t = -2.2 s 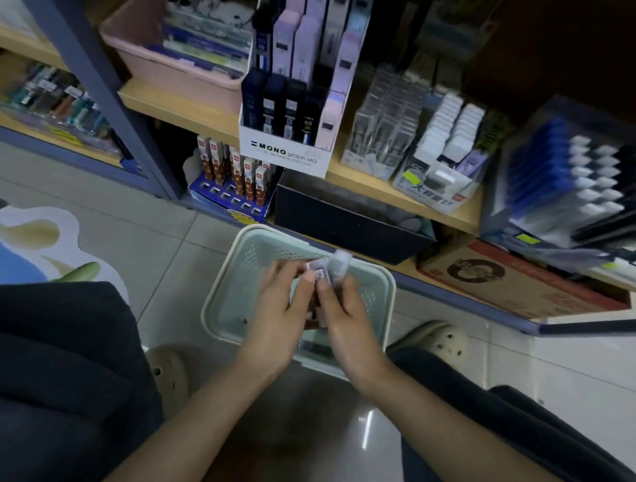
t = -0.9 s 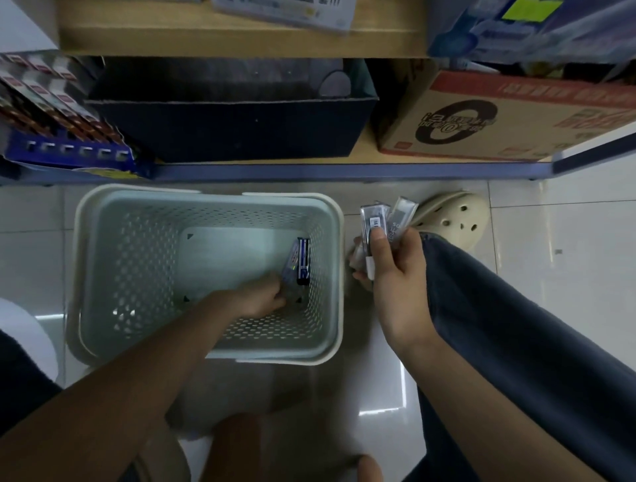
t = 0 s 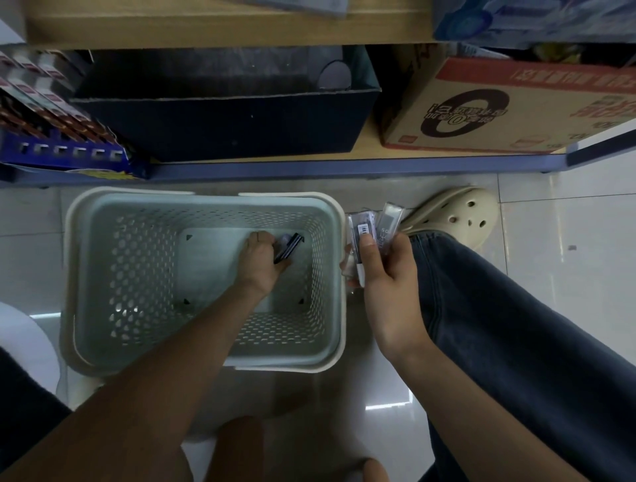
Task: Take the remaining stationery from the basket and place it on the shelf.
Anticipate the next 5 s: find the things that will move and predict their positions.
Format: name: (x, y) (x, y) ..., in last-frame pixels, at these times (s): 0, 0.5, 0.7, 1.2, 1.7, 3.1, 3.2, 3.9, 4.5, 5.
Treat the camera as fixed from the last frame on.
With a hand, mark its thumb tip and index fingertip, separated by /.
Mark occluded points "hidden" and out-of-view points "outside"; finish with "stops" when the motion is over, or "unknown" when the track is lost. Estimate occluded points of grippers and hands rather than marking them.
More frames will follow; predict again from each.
white-capped lead case: (364, 244) (357, 243) (328, 249) (206, 228) hidden hidden hidden hidden hidden outside
clear lead case: (389, 225) (381, 223) (351, 224) (224, 206) outside outside outside outside hidden hidden
purple lead case: (291, 249) (270, 257) (270, 260) (141, 309) hidden hidden hidden hidden hidden hidden
blue and black MONO lead case: (288, 246) (265, 251) (260, 251) (110, 296) hidden hidden hidden hidden hidden hidden
left hand: (288, 259)/(271, 245) (269, 259)/(271, 257) (289, 246)/(280, 263) (192, 246)/(215, 254) unknown
right hand: (364, 234)/(361, 241) (356, 233)/(356, 244) (326, 243)/(321, 242) (219, 245)/(188, 220) outside outside outside outside unknown

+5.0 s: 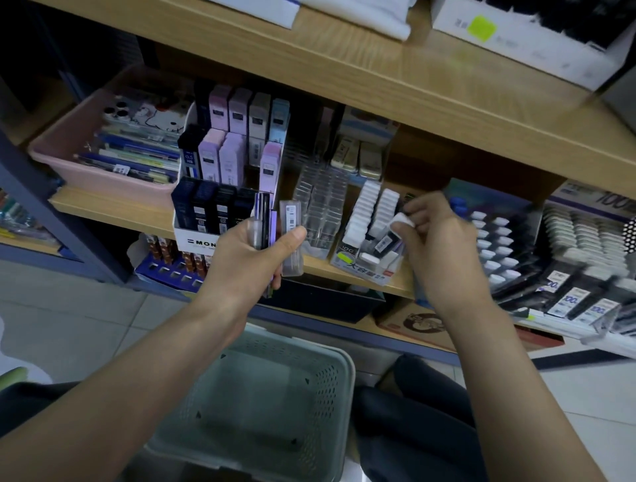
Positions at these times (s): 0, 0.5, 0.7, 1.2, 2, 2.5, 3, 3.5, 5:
white-capped lead case: (388, 240) (378, 241) (374, 246) hidden hidden hidden hidden hidden (374, 238)
clear lead case with barcode label: (291, 237) (303, 242) (306, 245) (333, 234) (333, 214) (316, 224) (316, 229) hidden hidden
purple lead case: (273, 229) (285, 236) (289, 238) (300, 246) (257, 223) (253, 223) (260, 218) (268, 257) (412, 237)
blue and black MONO lead case: (264, 221) (275, 228) (279, 230) (291, 239) (249, 214) (245, 213) (251, 213) (265, 241) (328, 240)
clear lead case: (255, 233) (267, 239) (271, 241) (281, 248) (238, 227) (234, 226) (239, 226) (254, 250) (315, 248)
left hand: (299, 224)/(288, 240) (310, 230)/(303, 247) (314, 231)/(307, 250) (326, 249)/(315, 261) (282, 224)/(276, 225) (279, 225)/(272, 221) (276, 220)/(279, 224) (296, 247)/(298, 258) (356, 249)/(353, 252)
right hand: (397, 219)/(402, 206) (381, 224)/(386, 225) (377, 235)/(373, 236) (354, 213)/(349, 214) (328, 208)/(327, 202) (319, 207)/(318, 194) (311, 225)/(313, 221) (274, 224)/(268, 229) (416, 230)/(427, 227)

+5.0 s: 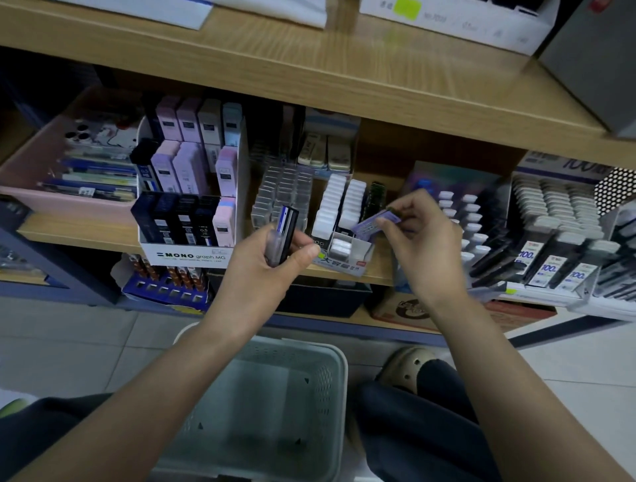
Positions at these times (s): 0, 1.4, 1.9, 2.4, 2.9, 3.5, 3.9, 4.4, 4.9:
blue and black MONO lead case: (284, 237) (313, 262) (270, 253) (202, 219) (182, 213) (183, 226) (192, 226) (203, 226) (203, 226)
clear lead case: (272, 246) (301, 272) (222, 243) (120, 234) (56, 222) (92, 217) (136, 229) (308, 180) (300, 204)
left hand: (315, 242)/(311, 246) (335, 273)/(333, 274) (256, 229)/(264, 235) (148, 228)/(126, 227) (71, 202)/(94, 214) (97, 210)/(104, 211) (154, 228)/(134, 216) (270, 243)/(282, 210) (272, 255)/(286, 216)
right hand: (378, 216)/(388, 212) (311, 241)/(312, 259) (282, 263)/(288, 263) (194, 200)/(198, 182) (170, 198)/(173, 191) (174, 218)/(176, 210) (154, 226)/(150, 212) (333, 168)/(331, 159) (302, 187)/(297, 181)

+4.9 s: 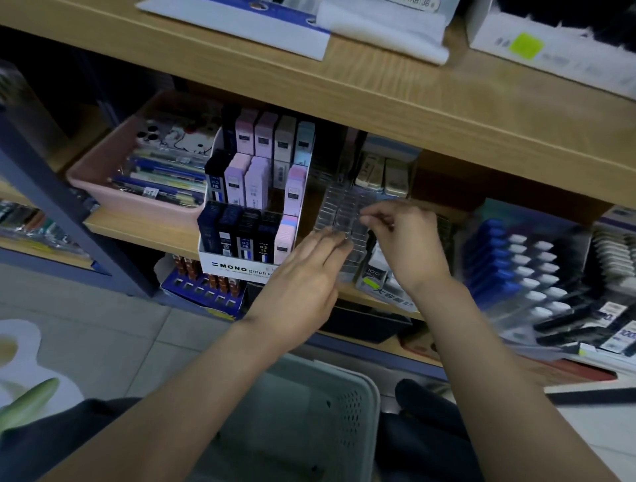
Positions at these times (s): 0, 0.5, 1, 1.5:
clear lead case: (361, 231) (351, 246) hidden hidden
left hand: (327, 280)/(346, 241) (324, 268)/(341, 228) (317, 260)/(320, 246) (318, 272)/(337, 239)
right hand: (366, 214)/(361, 206) (356, 232)/(356, 216) (356, 267)/(370, 219) (405, 286)/(406, 228)

